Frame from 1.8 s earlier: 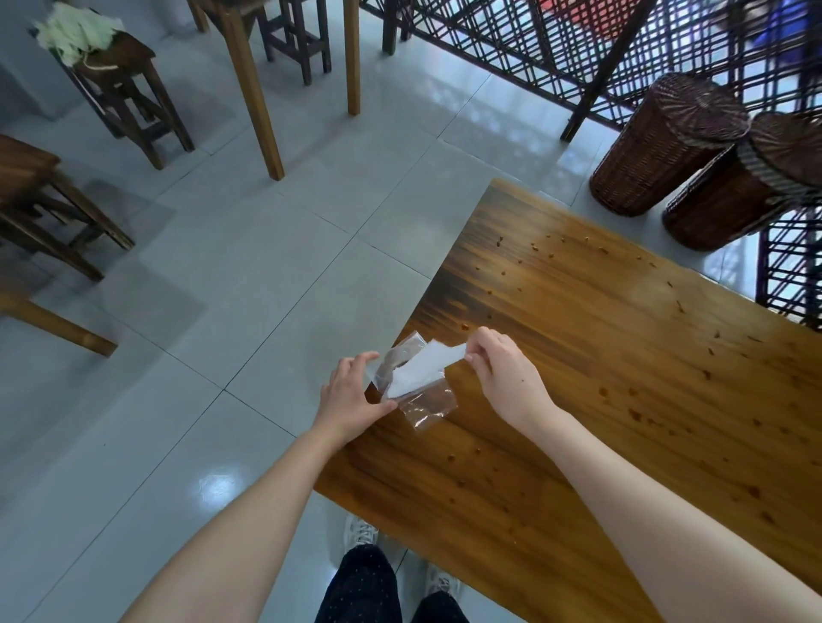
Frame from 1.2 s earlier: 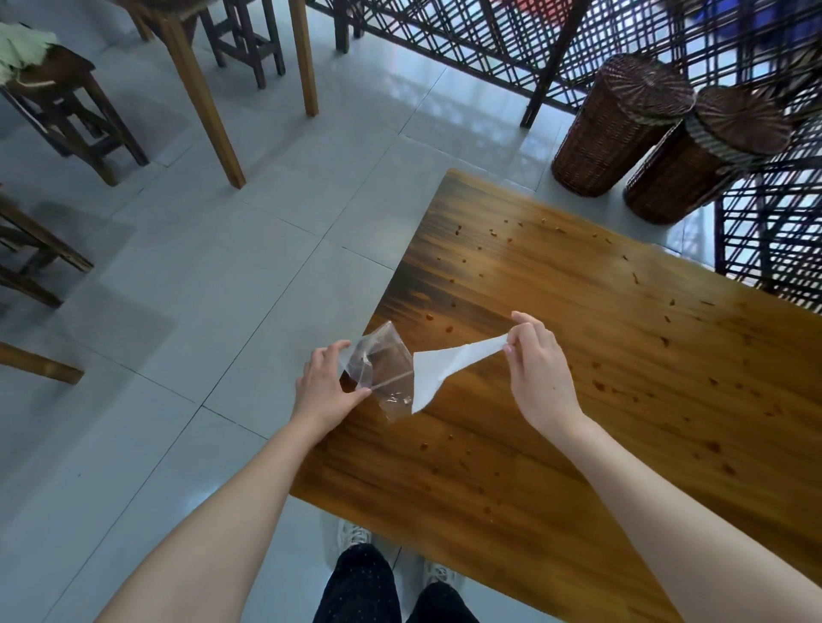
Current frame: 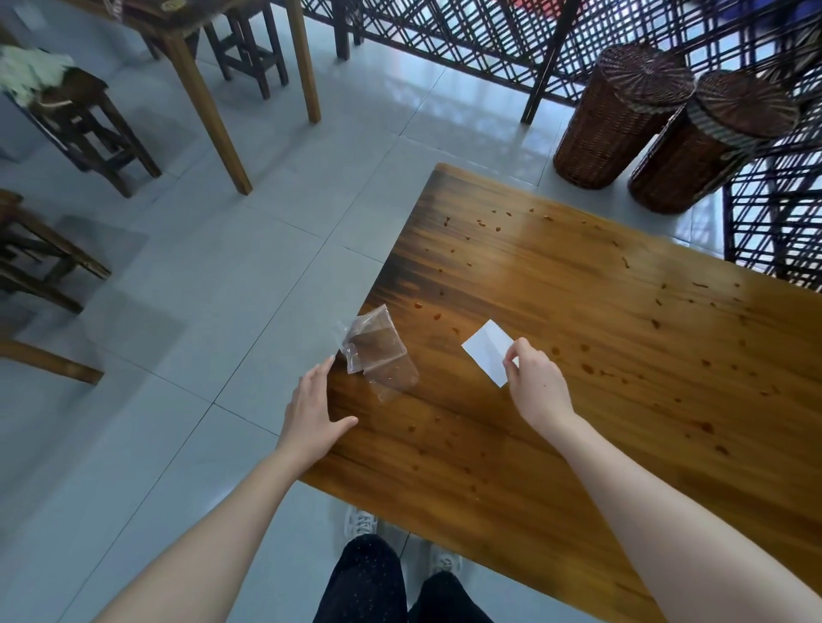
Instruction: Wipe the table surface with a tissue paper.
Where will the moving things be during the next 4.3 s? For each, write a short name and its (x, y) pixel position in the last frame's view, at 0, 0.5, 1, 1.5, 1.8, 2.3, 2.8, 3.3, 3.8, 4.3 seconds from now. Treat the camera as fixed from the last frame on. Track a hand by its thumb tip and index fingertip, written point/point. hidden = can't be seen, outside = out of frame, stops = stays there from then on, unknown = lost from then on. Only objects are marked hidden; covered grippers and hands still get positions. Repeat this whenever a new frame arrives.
white tissue paper: (491, 351) (497, 345) (492, 344) (469, 375) (452, 406) (432, 423) (410, 431) (411, 451) (409, 472) (493, 472)
left hand: (358, 415)/(329, 356) (357, 417)/(330, 360) (349, 416)/(340, 382) (358, 440)/(362, 395) (350, 453)/(366, 394) (350, 453)/(366, 393) (349, 452)/(367, 392) (347, 481)/(364, 422) (344, 490)/(360, 430) (362, 499)/(380, 436)
right hand: (515, 358)/(512, 363) (493, 370)/(487, 354) (487, 357)/(488, 336) (479, 380)/(473, 373) (466, 409)/(458, 406) (442, 443)/(433, 424) (412, 465)/(404, 423) (423, 489)/(404, 434) (418, 482)/(409, 469) (507, 473)/(500, 472)

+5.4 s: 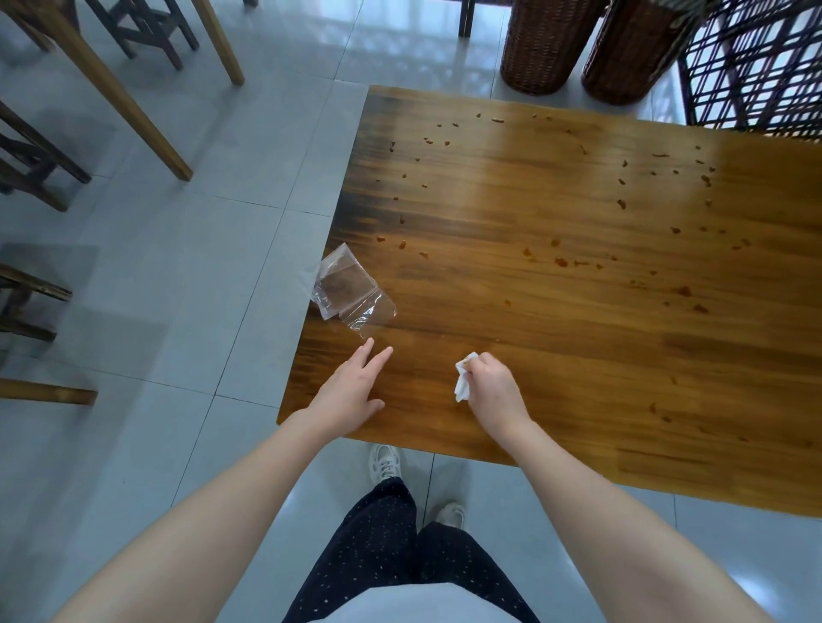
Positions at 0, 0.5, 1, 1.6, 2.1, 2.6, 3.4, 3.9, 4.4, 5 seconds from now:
white tissue paper: (465, 376) (515, 326) (499, 303) (398, 254) (388, 246) (382, 239) (376, 190) (403, 181) (424, 177) (384, 148)
left hand: (384, 400)/(389, 341) (398, 354)/(410, 301) (396, 304)/(403, 272) (388, 287)/(387, 262) (375, 267)/(374, 251) (375, 247)/(370, 240) (367, 214)/(369, 205) (372, 210)/(375, 197) (383, 191)/(386, 177) (386, 190)/(388, 177)
right hand: (474, 376)/(468, 375) (530, 315)/(524, 317) (509, 291)/(500, 294) (398, 246)/(396, 239) (393, 245)/(388, 239) (386, 233)/(386, 230) (382, 178)/(381, 180) (411, 171)/(410, 174) (434, 167)/(433, 168) (391, 138)/(390, 140)

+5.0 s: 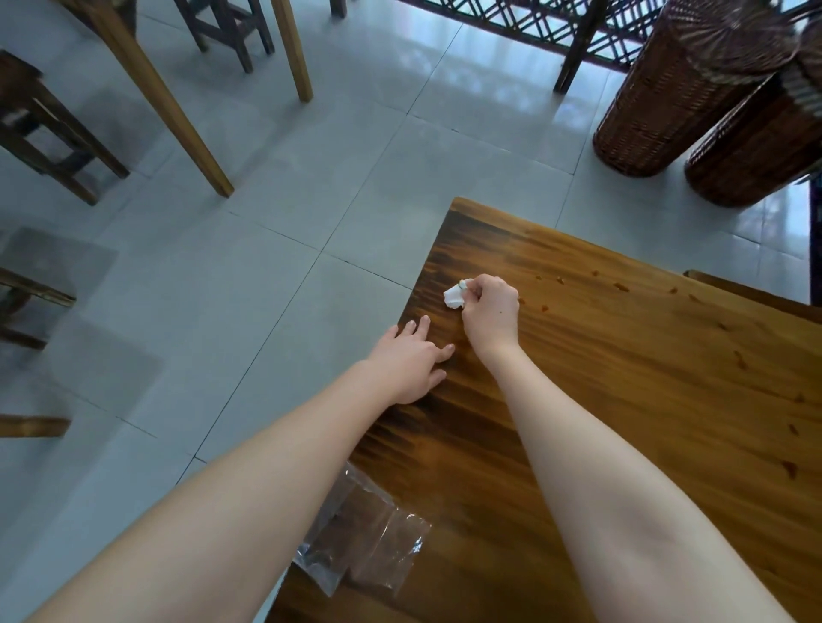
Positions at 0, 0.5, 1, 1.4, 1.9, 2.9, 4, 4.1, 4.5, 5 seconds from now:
white tissue paper: (456, 294) (557, 311) (496, 282) (505, 278) (648, 303) (714, 305) (668, 392) (662, 410) (621, 523) (648, 534)
left hand: (447, 365)/(453, 336) (445, 362)/(455, 335) (446, 366)/(452, 338) (445, 356)/(453, 337) (525, 367)/(533, 338) (525, 373)/(534, 340) (526, 385)/(535, 342) (534, 395)/(545, 349) (570, 498)/(591, 452) (571, 563)/(592, 515)
right hand: (468, 287)/(467, 284) (573, 309)/(570, 305) (508, 272)/(507, 272) (524, 273)/(517, 274) (666, 302)/(664, 301) (736, 307)/(734, 304) (689, 394)/(675, 393) (687, 409)/(673, 405) (639, 524)/(625, 514) (675, 535)/(659, 521)

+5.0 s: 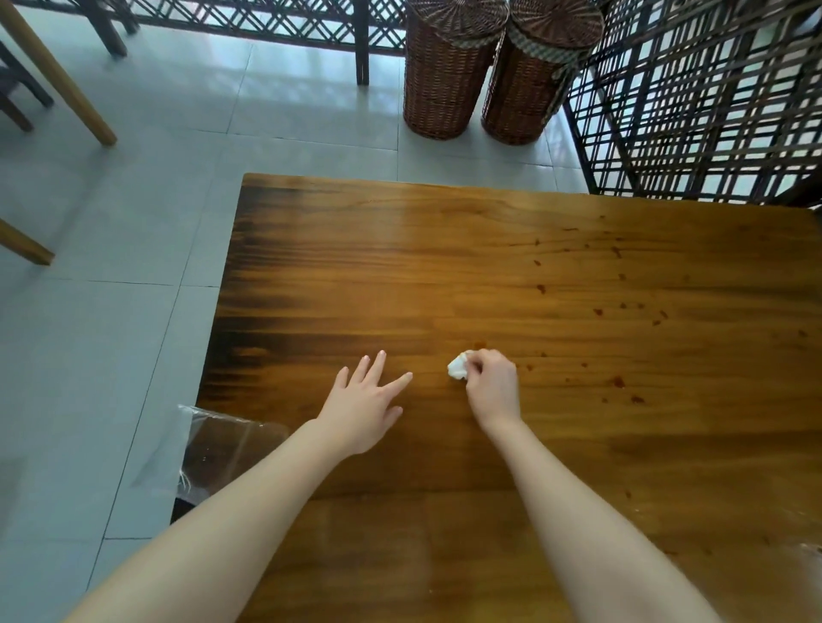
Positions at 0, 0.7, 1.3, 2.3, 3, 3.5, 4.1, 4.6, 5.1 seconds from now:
white tissue paper: (460, 366) (474, 387) (537, 350) (543, 304) (536, 233) (533, 253) (565, 228) (541, 253) (610, 227)
left hand: (402, 402)/(411, 366) (443, 391)/(440, 354) (449, 391)/(443, 356) (482, 352)/(479, 317) (495, 297)/(490, 277) stops
right hand: (473, 357)/(466, 355) (482, 388)/(475, 384) (540, 347)/(536, 348) (549, 300)/(544, 300) (539, 228)/(537, 229) (540, 249)/(535, 251) (569, 224)/(566, 225) (548, 249)/(541, 252) (615, 223)/(613, 223)

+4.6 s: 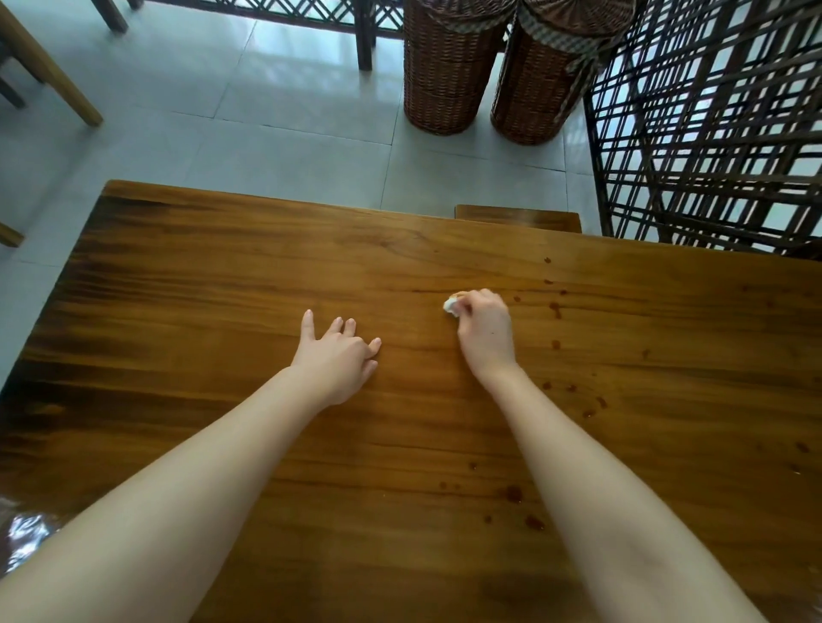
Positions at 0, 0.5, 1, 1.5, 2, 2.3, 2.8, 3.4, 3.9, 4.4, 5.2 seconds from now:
white tissue paper: (455, 304) (557, 275) (551, 259) (582, 310) (509, 331) (567, 345) (478, 398) (603, 388) (565, 409) (465, 457) (528, 494)
left hand: (373, 355)/(378, 333) (373, 354)/(378, 332) (370, 356)/(378, 331) (370, 356)/(378, 331) (366, 359)/(379, 331) (366, 363)/(379, 332) (367, 365)/(378, 331) (411, 414)/(412, 365) (417, 458)/(409, 407) (386, 503)/(374, 448) (372, 564)/(364, 502)
right hand: (463, 302)/(456, 303) (563, 271)/(563, 269) (557, 255)/(558, 252) (589, 307)/(588, 306) (518, 329)/(515, 321) (575, 344)/(576, 339) (486, 402)/(481, 393) (613, 389)/(610, 384) (575, 412)/(569, 405) (475, 455)/(468, 449) (539, 500)/(531, 491)

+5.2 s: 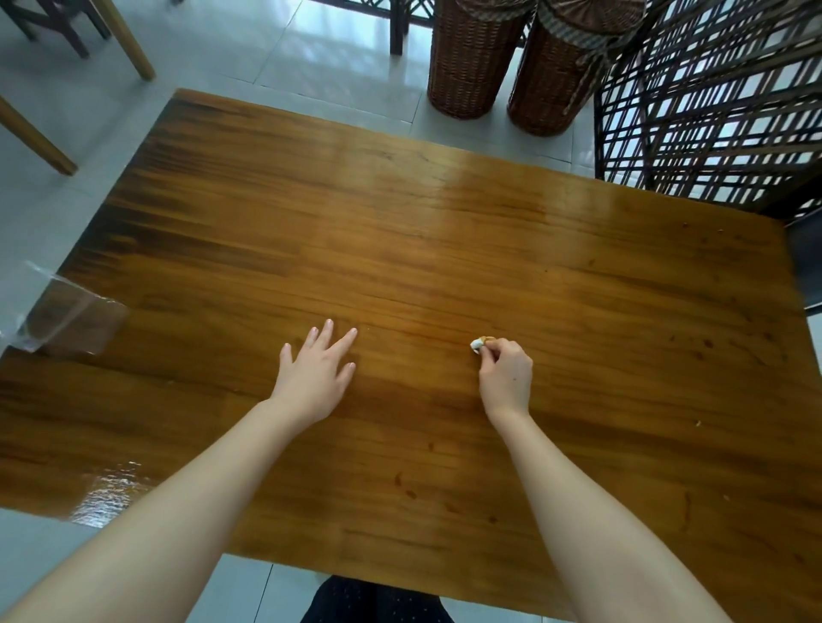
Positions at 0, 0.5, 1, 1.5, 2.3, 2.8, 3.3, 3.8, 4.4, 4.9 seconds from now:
white tissue paper: (479, 344) (430, 365) (415, 412) (418, 464) (465, 502) (529, 513) (605, 529) (656, 535) (669, 505) (673, 477)
left hand: (353, 359)/(352, 321) (351, 398)/(353, 361) (342, 419)/(347, 380) (341, 446)/(346, 404) (364, 487)/(372, 439) (440, 501)/(448, 453) (503, 509)/(510, 461) (568, 504)/(572, 458) (589, 493)/(590, 449) (594, 464)/(600, 425)
right hand: (486, 347)/(482, 344) (437, 367)/(434, 364) (422, 414)/(420, 406) (424, 468)/(419, 461) (471, 508)/(467, 495) (537, 521)/(531, 511) (615, 537)/(608, 528) (665, 541)/(654, 533) (678, 510)/(669, 501) (684, 483)/(674, 475)

